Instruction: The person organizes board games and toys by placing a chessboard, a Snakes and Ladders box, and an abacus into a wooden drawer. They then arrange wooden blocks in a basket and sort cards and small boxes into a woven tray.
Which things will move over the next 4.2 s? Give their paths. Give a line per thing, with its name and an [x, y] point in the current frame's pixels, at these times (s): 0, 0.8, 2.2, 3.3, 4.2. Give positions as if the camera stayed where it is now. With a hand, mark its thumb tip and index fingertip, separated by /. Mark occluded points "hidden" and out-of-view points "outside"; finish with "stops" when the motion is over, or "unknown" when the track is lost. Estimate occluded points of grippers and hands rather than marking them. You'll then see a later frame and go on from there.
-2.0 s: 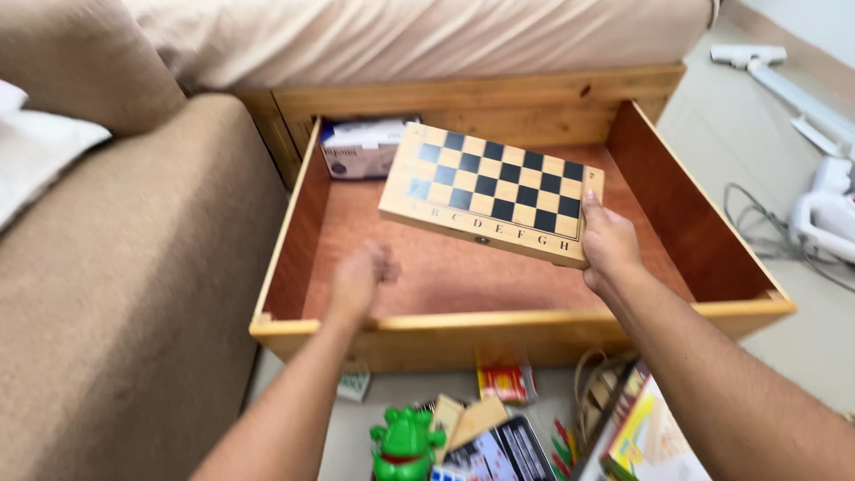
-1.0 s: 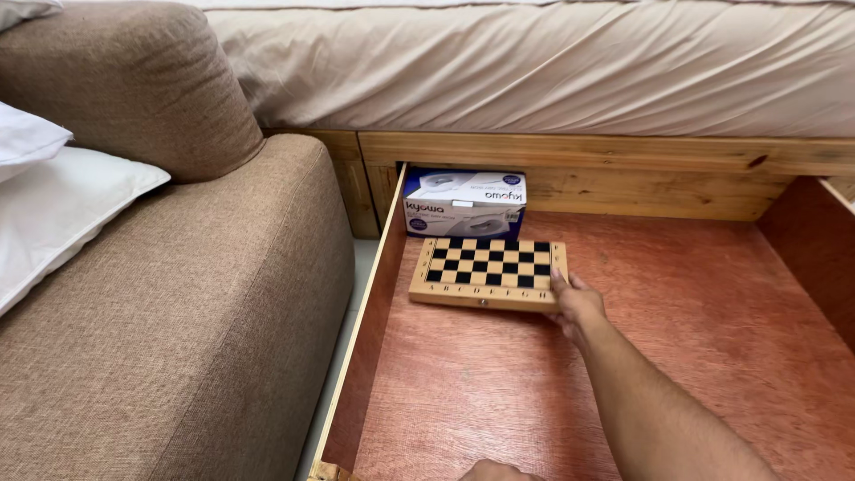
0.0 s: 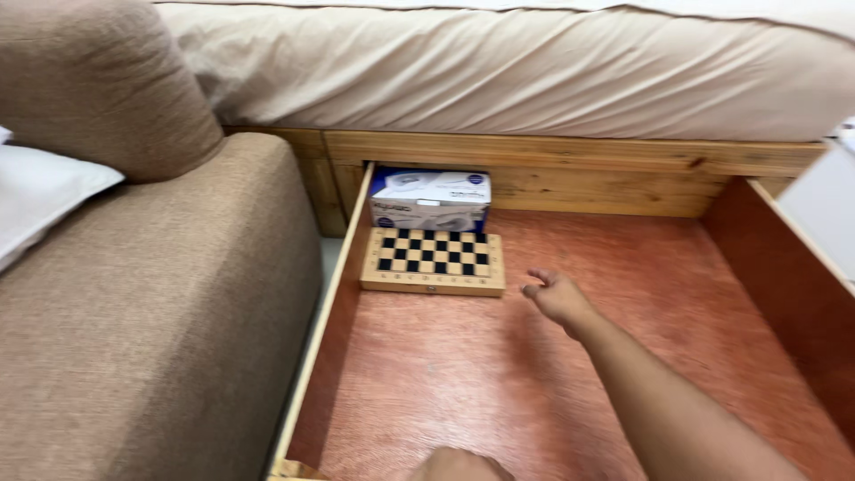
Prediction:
Snakes and Ladders box: hidden outside outside [797, 465] outside
left hand: outside outside outside outside/[587, 416] [619, 359]/[562, 287]
right hand: [525, 288]/[532, 275] outside outside outside outside

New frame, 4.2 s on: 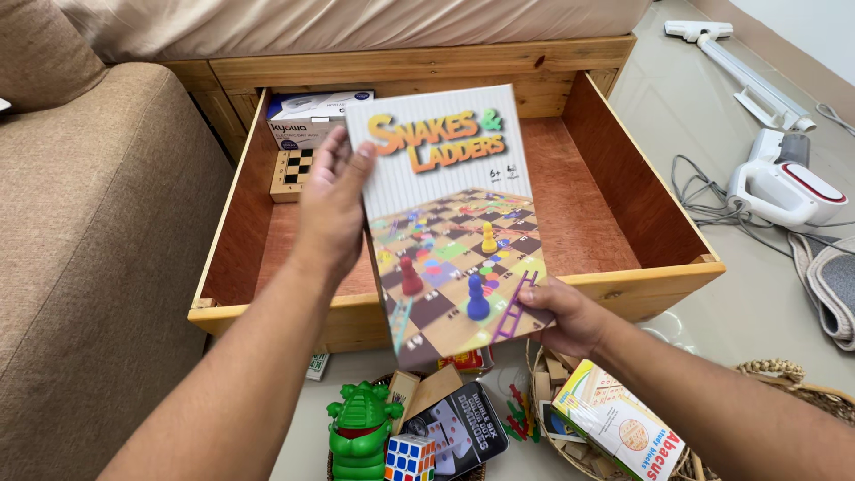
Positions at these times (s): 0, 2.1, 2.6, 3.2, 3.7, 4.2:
Snakes and Ladders box: [452, 224] [325, 152] [323, 157] [338, 155] [325, 124] [328, 155]
left hand: [363, 147]/[354, 126] [337, 170]/[335, 195] [334, 171]/[335, 191] [333, 184]/[326, 208] [313, 171]/[306, 184] [306, 174]/[303, 201]

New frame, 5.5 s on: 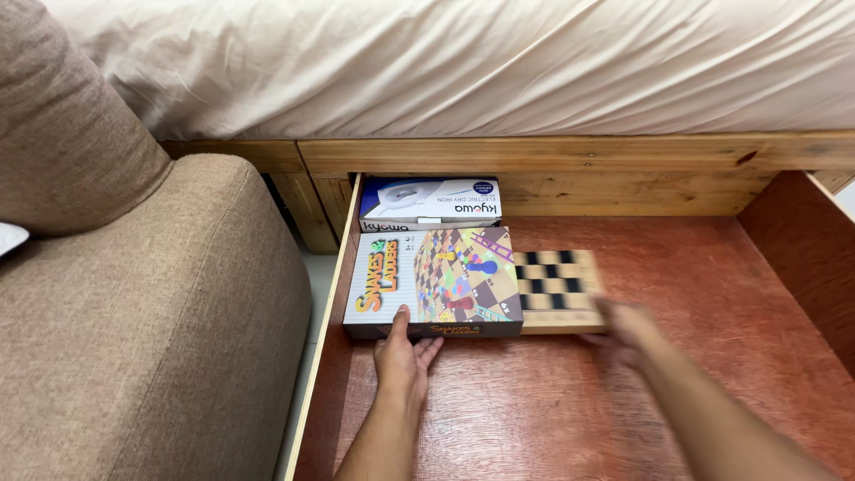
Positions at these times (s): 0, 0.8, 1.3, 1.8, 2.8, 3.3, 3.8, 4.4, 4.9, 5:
folding wooden chessboard: [548, 287] [468, 278] [439, 280] [452, 287] stops
Snakes and Ladders box: [433, 281] [436, 335] [437, 338] [442, 355] stops
Abacus study blocks box: hidden hidden hidden outside outside outside [615, 355] [652, 337] [742, 361] [741, 371]
left hand: [404, 308]/[405, 324] [411, 331]/[415, 325] [417, 326]/[410, 339] [436, 334]/[431, 333] [490, 373]/[489, 369] outside [548, 385]/[545, 366] [655, 389]/[616, 362] [620, 385]/[568, 313] [604, 383]/[567, 325]
right hand: [598, 296]/[591, 305] [562, 281]/[551, 287] [522, 289]/[518, 310] outside outside outside/[791, 408] [727, 413]/[673, 368] [701, 411]/[691, 309] [834, 385]/[726, 347] [837, 391]/[730, 354]

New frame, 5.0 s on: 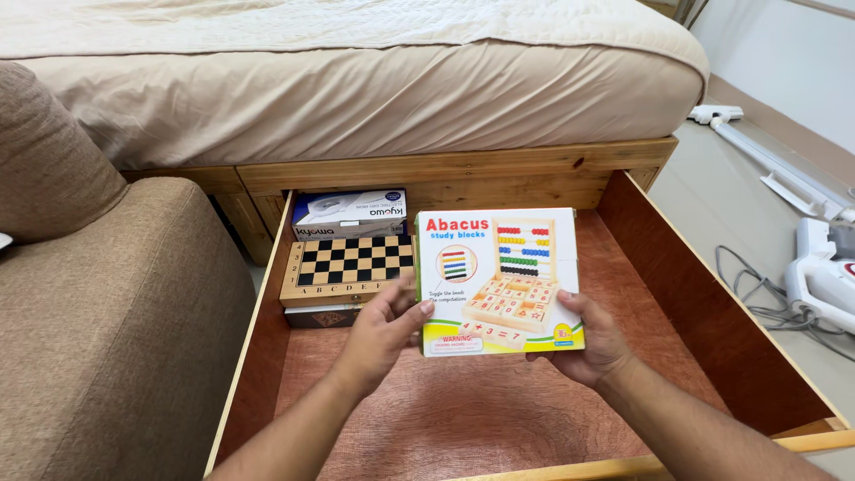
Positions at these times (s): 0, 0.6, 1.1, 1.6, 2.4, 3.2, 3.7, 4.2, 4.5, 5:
Abacus study blocks box: [498, 282] [434, 295] [354, 268] [342, 257] stops
left hand: [429, 304]/[416, 277] [373, 304]/[387, 304] [309, 277]/[306, 274] [321, 298]/[292, 268] outside/[491, 462] outside outside outside outside outside/[521, 480]
right hand: [560, 291]/[522, 286] [487, 306]/[480, 295] [395, 280]/[402, 262] [385, 280]/[389, 257] [581, 467]/[582, 465] outside outside outside outside outside

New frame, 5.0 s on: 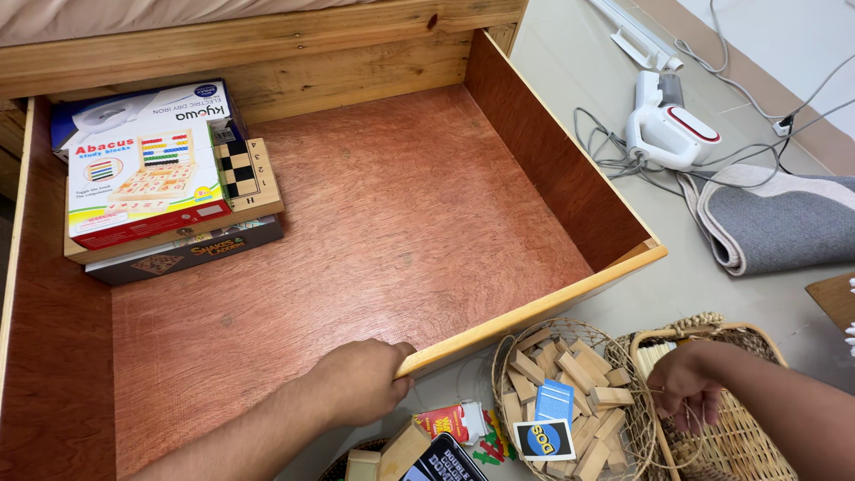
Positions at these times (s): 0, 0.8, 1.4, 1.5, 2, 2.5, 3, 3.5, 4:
round wicker basket of wooden blocks: [568, 405] [568, 405] [568, 405] [568, 405] [557, 404] [565, 405] [567, 417] [554, 417] [555, 395]
left hand: [407, 387]/[406, 369] [501, 357]/[494, 288] [503, 350]/[495, 281] [498, 353]/[494, 290] [497, 424]/[470, 402] [491, 404]/[486, 401] [485, 393]/[487, 391] [492, 381]/[504, 374] [485, 375]/[491, 366]
right hand: [671, 410]/[667, 412] [635, 298]/[612, 311] [626, 290]/[596, 316] [615, 309]/[598, 333] [599, 361]/[600, 352] [594, 369]/[603, 367] [618, 387]/[636, 385] [641, 402]/[623, 380] [633, 389]/[622, 374]

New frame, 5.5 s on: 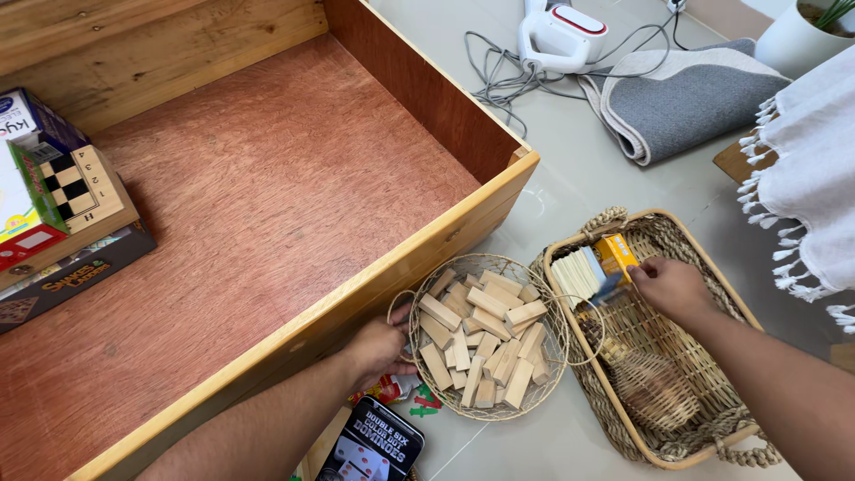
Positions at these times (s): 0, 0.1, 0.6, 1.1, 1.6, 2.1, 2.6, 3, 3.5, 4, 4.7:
round wicker basket of wooden blocks: [488, 337] [490, 335] [500, 335] [480, 224] [453, 217] [453, 204] [325, 125] [153, 246] [91, 352] [98, 353] [83, 359]
blue DOS playing cards: [609, 286] [596, 298] [595, 300] [593, 303] [593, 303] [593, 303] [593, 303] hidden hidden hidden hidden
left hand: [407, 340]/[421, 308] [407, 341]/[420, 306] [411, 347]/[428, 303] [330, 193]/[349, 155] [357, 239]/[327, 155] [358, 237]/[349, 176] [237, 190]/[229, 123] outside/[95, 239] outside/[1, 374] outside outside
right hand: [628, 272]/[638, 277] [607, 271]/[611, 291] [601, 322]/[594, 308] [606, 256]/[567, 153] [565, 207]/[546, 157] [544, 237]/[542, 155] [464, 180]/[464, 61] [286, 201]/[276, 167] [188, 236]/[183, 264] [187, 234]/[183, 263] [198, 233]/[192, 262]

